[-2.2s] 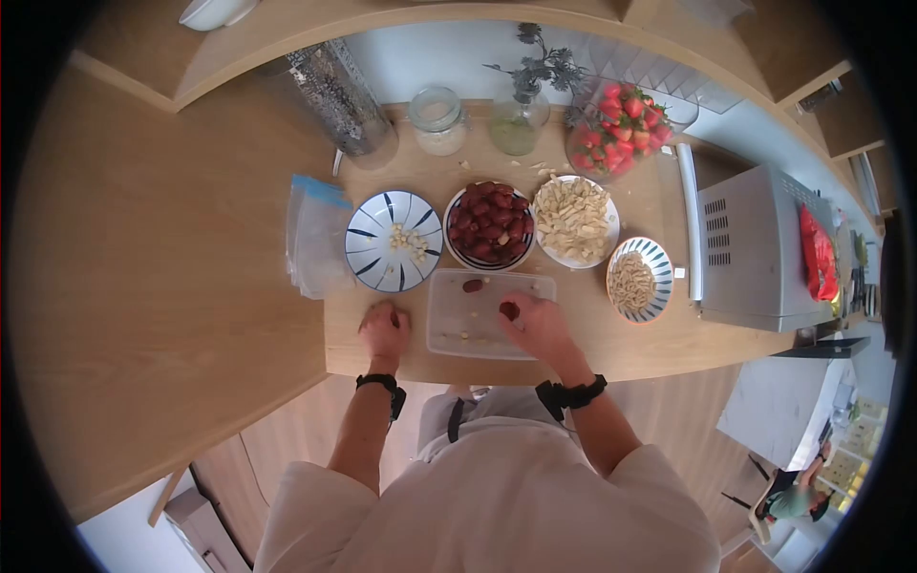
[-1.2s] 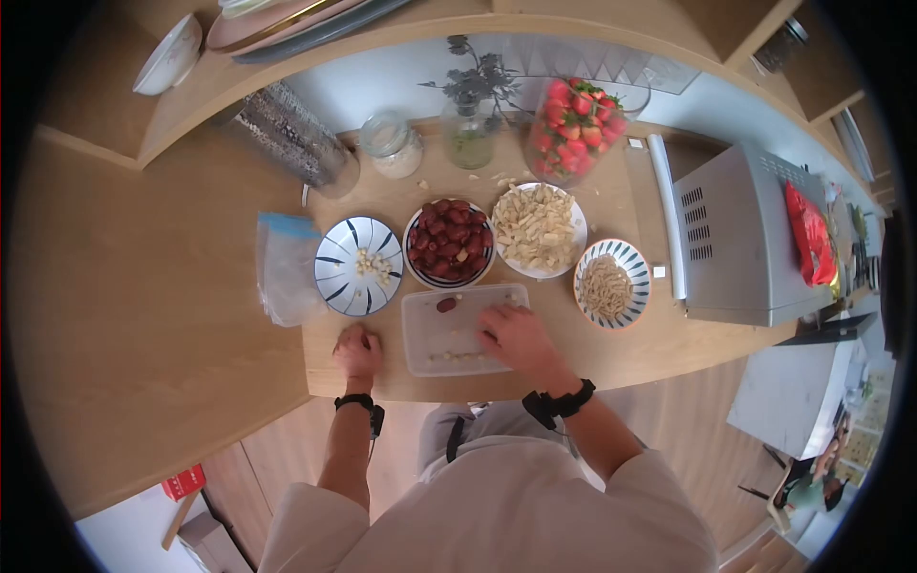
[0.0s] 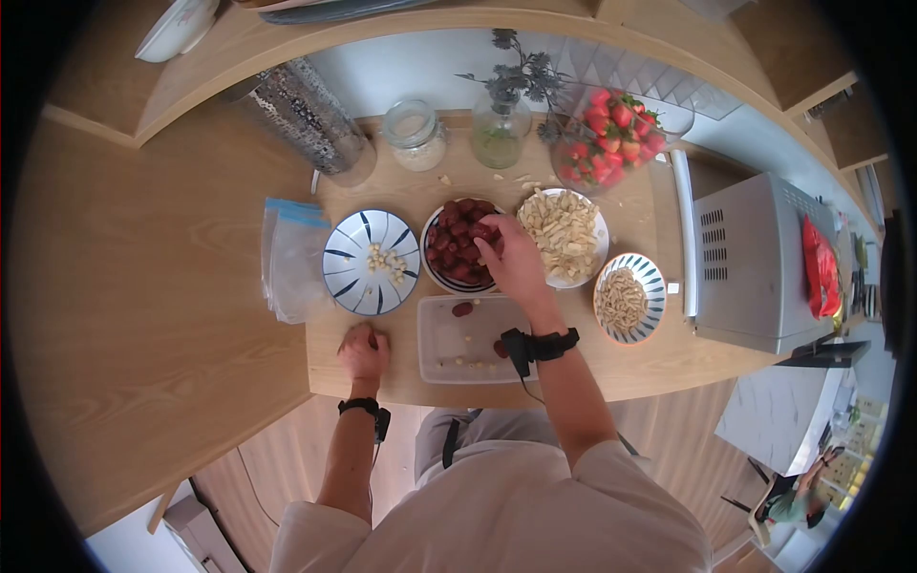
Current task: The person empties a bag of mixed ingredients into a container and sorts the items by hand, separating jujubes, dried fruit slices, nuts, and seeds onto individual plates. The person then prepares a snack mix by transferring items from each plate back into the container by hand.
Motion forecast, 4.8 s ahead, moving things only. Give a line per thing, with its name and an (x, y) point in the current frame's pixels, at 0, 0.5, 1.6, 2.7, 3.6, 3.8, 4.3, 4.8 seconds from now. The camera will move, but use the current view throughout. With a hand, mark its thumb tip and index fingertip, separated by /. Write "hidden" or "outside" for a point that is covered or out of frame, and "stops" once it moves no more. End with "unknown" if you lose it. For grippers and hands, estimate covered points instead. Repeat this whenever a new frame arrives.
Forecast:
dark red jujube: (487, 235) (494, 288) (500, 311) stops
left hand: (376, 334)/(372, 341) (376, 335)/(371, 342) (378, 334)/(374, 342) (380, 335)/(376, 341) (380, 332)/(375, 340) (376, 322)/(374, 330) (373, 322)/(371, 332) (398, 327)/(393, 336)
right hand: (484, 243)/(486, 222) (494, 297)/(495, 274) (492, 350)/(496, 336) (467, 386)/(471, 376) (516, 365)/(526, 349) (534, 369)/(543, 353) (598, 350)/(601, 341) (597, 283)/(601, 270)

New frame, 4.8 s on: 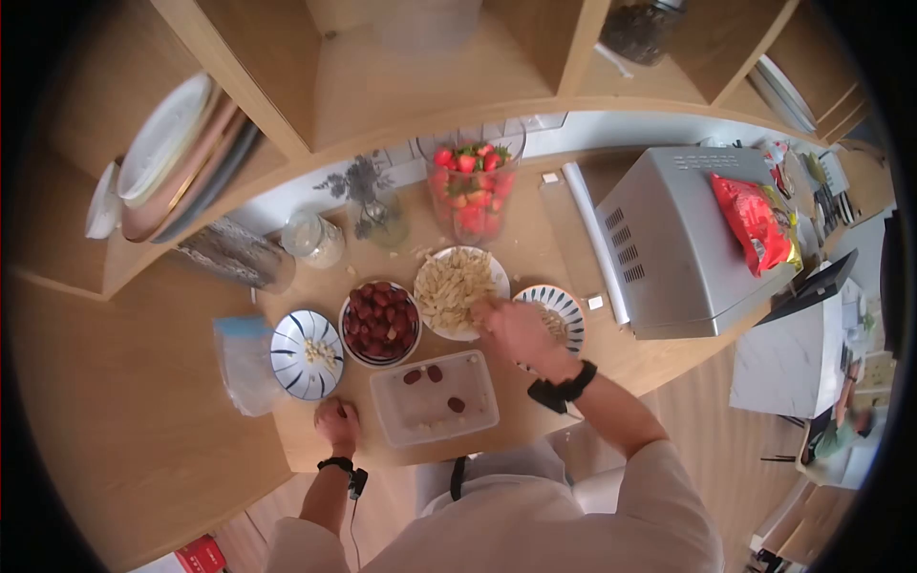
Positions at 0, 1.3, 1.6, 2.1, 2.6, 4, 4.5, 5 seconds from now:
pale dried slices: hidden (457, 281) (467, 274) (442, 376) (427, 413) stops
right hand: (483, 331)/(484, 318) (460, 289)/(457, 282) (463, 275)/(462, 270) (455, 359)/(450, 356) (431, 409)/(429, 405) (478, 302)/(478, 287) stops

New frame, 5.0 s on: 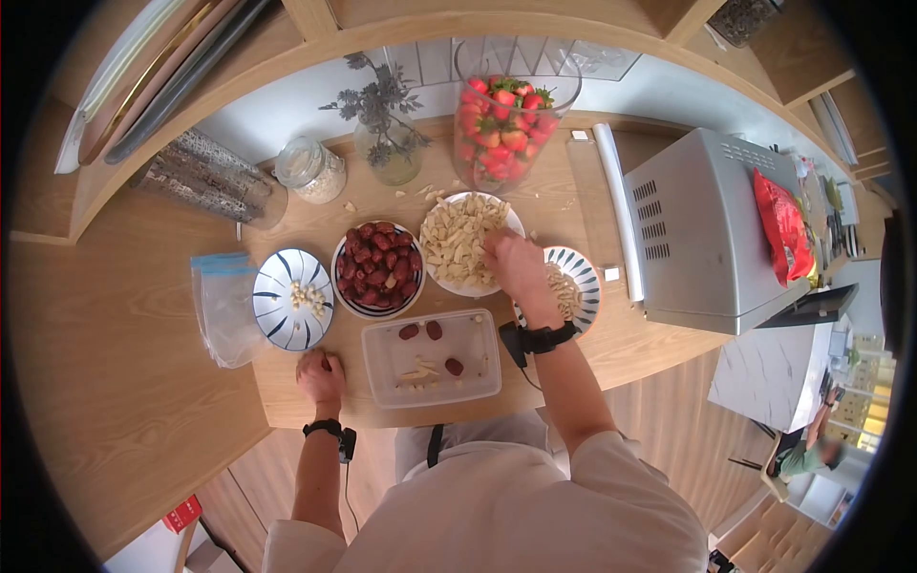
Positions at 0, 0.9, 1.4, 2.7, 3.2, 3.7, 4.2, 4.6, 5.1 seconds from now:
pale dried slices: (487, 244) (492, 232) (486, 255) (439, 350) (448, 352) stops
right hand: (487, 256)/(493, 246) (491, 239)/(494, 231) (477, 259)/(477, 248) (453, 350)/(451, 347) (481, 257)/(500, 221) (472, 255)/(486, 230) (477, 250)/(483, 244) (488, 236)/(488, 228) (486, 231)/(486, 229)

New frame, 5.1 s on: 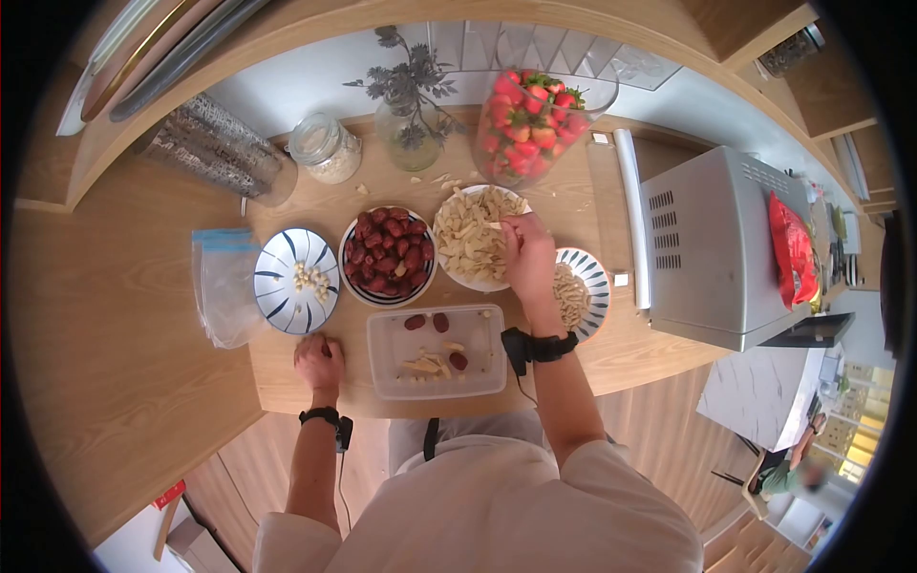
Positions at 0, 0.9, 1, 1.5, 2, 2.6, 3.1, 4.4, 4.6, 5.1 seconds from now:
pale dried slices: (497, 226) (430, 351) (438, 357) (438, 357) (438, 357) (438, 357) (438, 357) hidden hidden hidden
pale dried slices: hidden hidden hidden hidden hidden (483, 227) (495, 226) (461, 338) (469, 329) (451, 339)
right hand: (505, 226)/(505, 224) (447, 352)/(438, 342) (450, 354)/(441, 343) (477, 267)/(483, 250) (465, 236)/(479, 202) (483, 231)/(488, 226) (491, 233)/(497, 228) (467, 340)/(469, 335) (477, 333)/(482, 329) (467, 345)/(461, 333)

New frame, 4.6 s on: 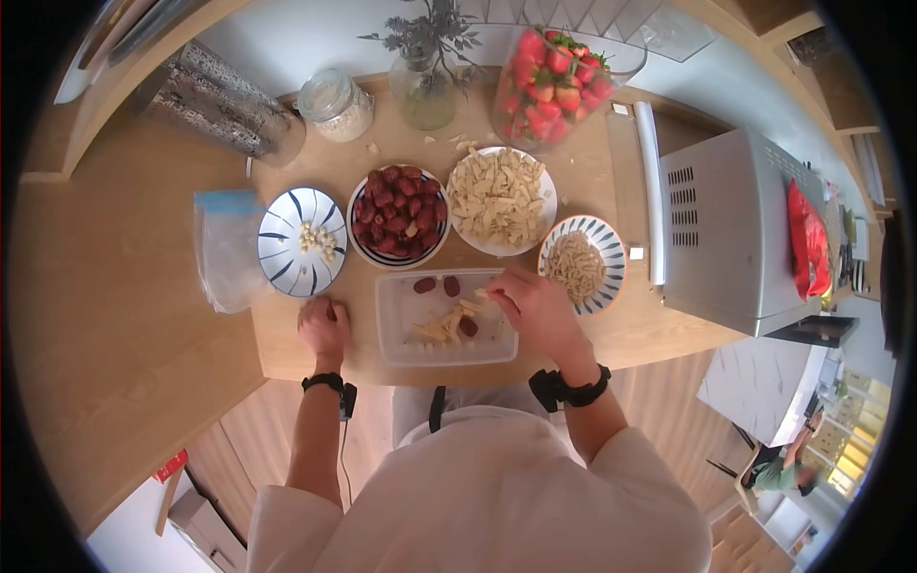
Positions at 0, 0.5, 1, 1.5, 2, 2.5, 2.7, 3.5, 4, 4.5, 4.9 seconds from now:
pale dried slices: (481, 294) (462, 304) (460, 307) (460, 307) (460, 307) (460, 307) (460, 307) hidden hidden hidden hidden
pale dried slices: hidden hidden hidden hidden hidden hidden hidden (503, 198) (523, 187) (524, 196) (475, 278)
left hand: (333, 303)/(331, 315) (333, 303)/(331, 314) (334, 305)/(330, 316) (336, 308)/(331, 318) (337, 309)/(332, 319) (362, 304)/(357, 314) stops
right hand: (492, 297)/(497, 293) (480, 310)/(474, 297) (513, 312)/(516, 295) (478, 351)/(491, 323) (501, 290)/(509, 275) (506, 216)/(505, 195) (505, 216)/(501, 194) (507, 213)/(507, 200) (526, 187)/(521, 178) (530, 191)/(524, 184) (481, 272)/(474, 268)

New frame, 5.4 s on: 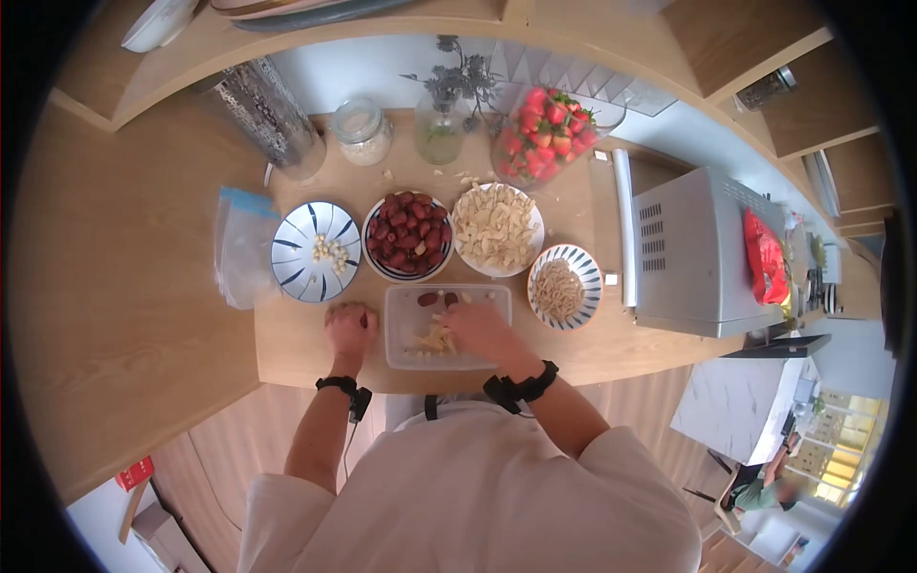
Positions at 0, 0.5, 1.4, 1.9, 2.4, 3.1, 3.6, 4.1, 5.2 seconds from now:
pale dried slice: hidden hidden (504, 218) (497, 257) (455, 320) hidden hidden hidden hidden
pale dried slice: hidden hidden hidden hidden hidden hidden hidden (491, 235) (476, 278)
right hand: (451, 332)/(448, 324) (502, 235)/(511, 211) (505, 225)/(507, 219) (500, 263)/(501, 257) (462, 323)/(462, 320) (483, 279)/(488, 270) (488, 249)/(497, 231) (493, 247)/(497, 235) (478, 286)/(485, 279)

